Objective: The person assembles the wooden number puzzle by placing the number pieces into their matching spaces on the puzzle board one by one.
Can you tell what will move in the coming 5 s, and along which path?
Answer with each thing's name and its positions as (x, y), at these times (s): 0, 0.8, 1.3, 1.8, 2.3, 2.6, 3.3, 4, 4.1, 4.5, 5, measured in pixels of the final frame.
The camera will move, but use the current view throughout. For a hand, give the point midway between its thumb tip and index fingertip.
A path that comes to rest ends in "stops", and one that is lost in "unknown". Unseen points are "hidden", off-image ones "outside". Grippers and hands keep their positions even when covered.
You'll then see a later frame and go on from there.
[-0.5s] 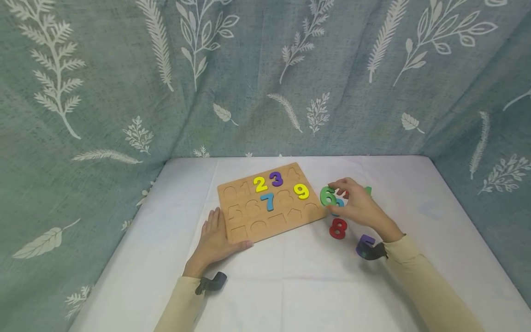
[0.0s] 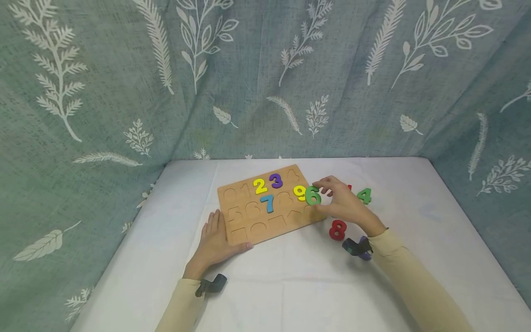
green number 6 piece: (313, 196) (286, 198) (273, 201) (266, 202) (259, 203) (255, 206) stops
right hand: (302, 196) (274, 198) (262, 200) (255, 202) (249, 203) (245, 206) (242, 209) (242, 210) (242, 210) (242, 209) (246, 200)

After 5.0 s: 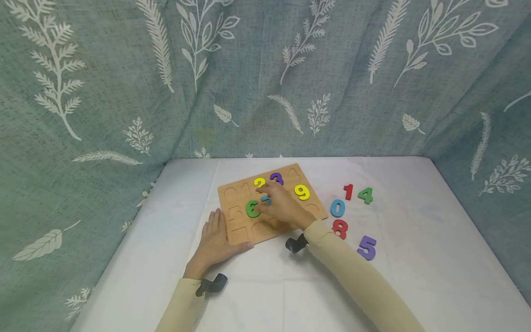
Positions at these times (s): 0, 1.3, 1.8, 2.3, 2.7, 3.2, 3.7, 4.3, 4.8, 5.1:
purple number 5 piece: (367, 247) (367, 247) (367, 247) (367, 247) (367, 247) (367, 246) (367, 246) (363, 241) (354, 230) (343, 224)
right hand: (246, 199) (329, 196) (347, 212) (357, 225) (357, 235) (354, 244) (353, 248) (350, 242) (341, 232) (332, 226)

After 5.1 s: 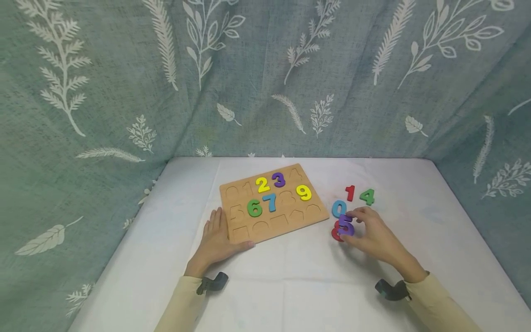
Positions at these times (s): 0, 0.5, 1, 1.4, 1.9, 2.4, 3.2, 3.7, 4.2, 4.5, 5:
purple number 5 piece: (346, 225) (326, 214) (304, 204) (288, 197) (273, 195) (259, 199) (244, 206) (240, 209) (238, 211) stops
right hand: (333, 226) (313, 215) (292, 205) (277, 198) (262, 196) (247, 199) (234, 205) (229, 209) (227, 211) stops

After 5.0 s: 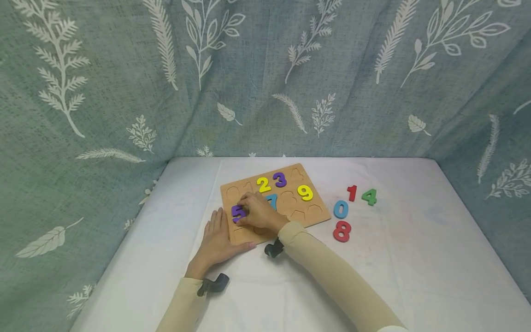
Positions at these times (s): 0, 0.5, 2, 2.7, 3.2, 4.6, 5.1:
right hand: (227, 213) (226, 214) (277, 173) (345, 161) (368, 163) (361, 193) (360, 194)

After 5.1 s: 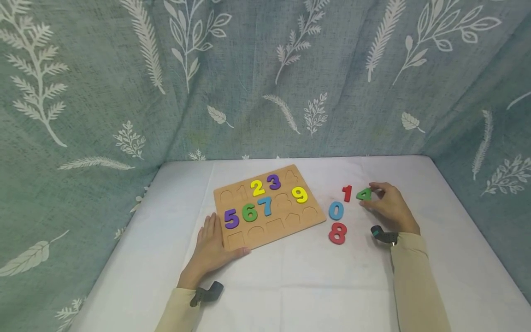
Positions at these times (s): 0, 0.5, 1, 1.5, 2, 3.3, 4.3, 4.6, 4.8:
green number 4 piece: (365, 195) (362, 190) (353, 182) (334, 176) (323, 175) (297, 171) (289, 176) stops
right hand: (355, 194) (352, 188) (345, 179) (326, 173) (312, 176) (285, 171) (279, 175) stops

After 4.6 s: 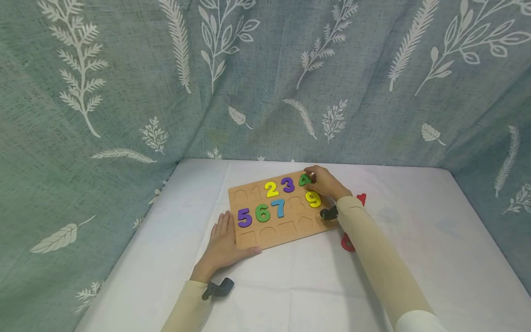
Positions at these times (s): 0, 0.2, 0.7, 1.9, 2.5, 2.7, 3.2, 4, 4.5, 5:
right hand: (294, 178) (294, 178) (295, 179) (332, 172) (351, 189) (351, 196) (342, 210) (338, 216) stops

